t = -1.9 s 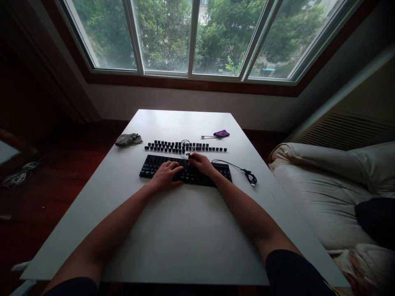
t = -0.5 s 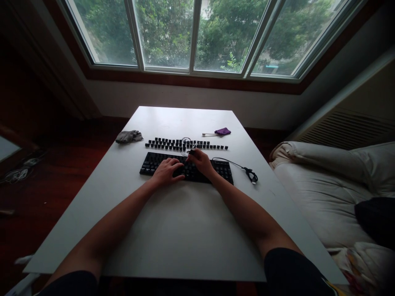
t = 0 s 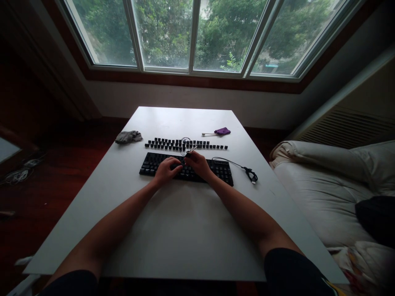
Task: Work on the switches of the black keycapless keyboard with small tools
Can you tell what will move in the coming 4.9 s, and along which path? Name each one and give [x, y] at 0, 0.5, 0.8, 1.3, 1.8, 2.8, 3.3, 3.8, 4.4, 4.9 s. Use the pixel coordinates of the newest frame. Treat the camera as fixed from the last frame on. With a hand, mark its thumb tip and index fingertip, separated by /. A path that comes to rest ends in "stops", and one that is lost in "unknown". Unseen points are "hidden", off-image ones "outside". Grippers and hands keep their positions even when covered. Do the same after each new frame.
black-handled wire keycap puller: [188, 155] [188, 153] [188, 154] [188, 155] [188, 155] [186, 154] [194, 148] [191, 145] [191, 145] [198, 138]
small black keycap: hidden hidden hidden hidden hidden [179, 161] [188, 152] [187, 148] [188, 148] hidden
left hand: [182, 166]/[182, 165] [181, 167]/[181, 165] [181, 168]/[181, 161] [181, 169]/[183, 164] [182, 169]/[183, 165] [178, 165]/[179, 162] [180, 169]/[182, 166] [180, 172]/[183, 170] [180, 172]/[183, 170] [184, 178]/[187, 168]
right hand: [185, 160]/[187, 159] [185, 158]/[186, 159] [185, 157]/[188, 159] [185, 157]/[188, 160] [184, 159]/[187, 160] [182, 162]/[182, 162] [189, 152]/[191, 153] [188, 148]/[189, 148] [188, 147]/[189, 148] [195, 140]/[192, 142]

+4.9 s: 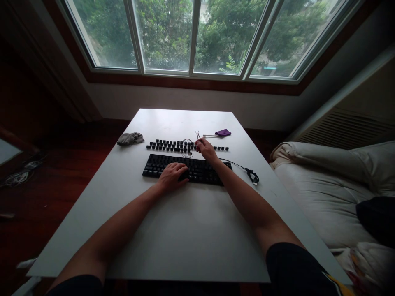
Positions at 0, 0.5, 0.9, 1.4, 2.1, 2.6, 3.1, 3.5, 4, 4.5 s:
black-handled wire keycap puller: [200, 140] [201, 152] [200, 154] [196, 156] [205, 147] [196, 151] [193, 155] [194, 154] [193, 155] [193, 158]
left hand: [187, 179]/[190, 170] [188, 180]/[191, 170] [188, 180]/[192, 169] [187, 179]/[190, 168] [187, 178]/[188, 168] [186, 168]/[186, 165] [186, 168]/[185, 160] [186, 170]/[188, 164] stops
right hand: [198, 142]/[195, 144] [197, 152]/[196, 151] [196, 155]/[197, 154] [194, 162]/[195, 161] [200, 148]/[203, 148] [191, 159]/[191, 157] [190, 155]/[192, 157] [189, 156]/[192, 158] [189, 156]/[192, 158] [188, 159]/[192, 161]

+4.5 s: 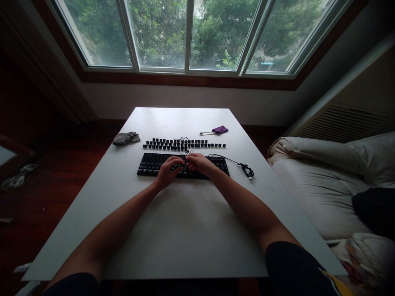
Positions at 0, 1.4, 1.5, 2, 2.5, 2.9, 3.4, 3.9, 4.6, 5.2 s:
black-handled wire keycap puller: [188, 155] [187, 155] [187, 155] [200, 144] [194, 143] [195, 143] [196, 144] [200, 137] [199, 150] [193, 158]
small black keycap: hidden [179, 161] [179, 161] [192, 148] [190, 148] [190, 148] [191, 148] hidden hidden hidden
left hand: [182, 166]/[184, 164] [177, 164]/[179, 162] [177, 164]/[179, 161] [179, 168]/[182, 165] [179, 169]/[182, 168] [179, 169]/[182, 168] [179, 169]/[182, 168] [184, 175]/[184, 166] stops
right hand: [183, 157]/[188, 159] [180, 161]/[181, 162] [180, 161]/[182, 162] [193, 148]/[197, 149] [190, 148]/[192, 149] [190, 148]/[192, 149] [190, 148]/[194, 150] [200, 134]/[196, 140] [194, 151]/[195, 153] [194, 163]/[191, 163]

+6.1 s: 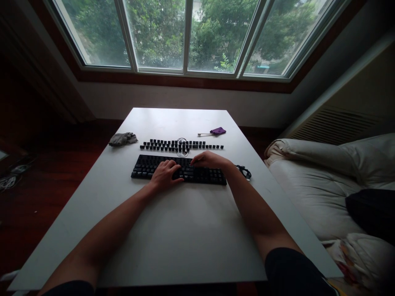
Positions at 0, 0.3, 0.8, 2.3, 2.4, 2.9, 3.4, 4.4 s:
black-handled wire keycap puller: [194, 160] [196, 157] [193, 161] [188, 155] [188, 155] [181, 159] [184, 157] [178, 159]
left hand: [183, 179]/[182, 168] [183, 179]/[182, 168] [183, 179]/[182, 167] [178, 166]/[179, 165] [177, 165]/[178, 164] [173, 164]/[174, 164] [166, 160]/[167, 158] [174, 163]/[173, 158]
right hand: [196, 166]/[192, 166] [194, 165]/[190, 164] [192, 168]/[189, 167] [186, 160]/[182, 160] [185, 160]/[182, 159] [178, 166]/[174, 165] [179, 159]/[176, 159] [179, 164]/[179, 159]

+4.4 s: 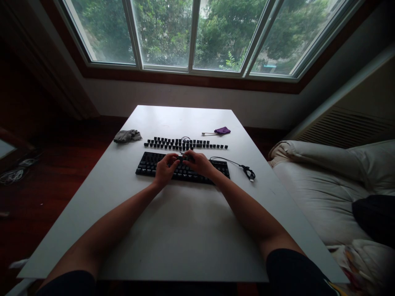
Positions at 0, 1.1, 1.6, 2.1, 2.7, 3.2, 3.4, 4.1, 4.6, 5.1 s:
black-handled wire keycap puller: [183, 158] [184, 158] [195, 151] [195, 153] [189, 156] [186, 156] [186, 157] [185, 159] [186, 156] [196, 161]
left hand: [179, 161]/[178, 156] [179, 161]/[179, 156] [181, 167]/[184, 165] [181, 168]/[184, 164] [180, 165]/[182, 161] [178, 163]/[178, 160] [178, 163]/[178, 161] [178, 162]/[178, 160] [179, 163]/[181, 160] [179, 166]/[183, 165]
right hand: [184, 162]/[184, 158] [184, 164]/[181, 157] [192, 153]/[193, 149] [192, 157]/[192, 152] [187, 167]/[183, 161] [183, 165]/[183, 161] [183, 165]/[183, 160] [183, 165]/[185, 161] [188, 160]/[189, 153] [199, 167]/[194, 163]

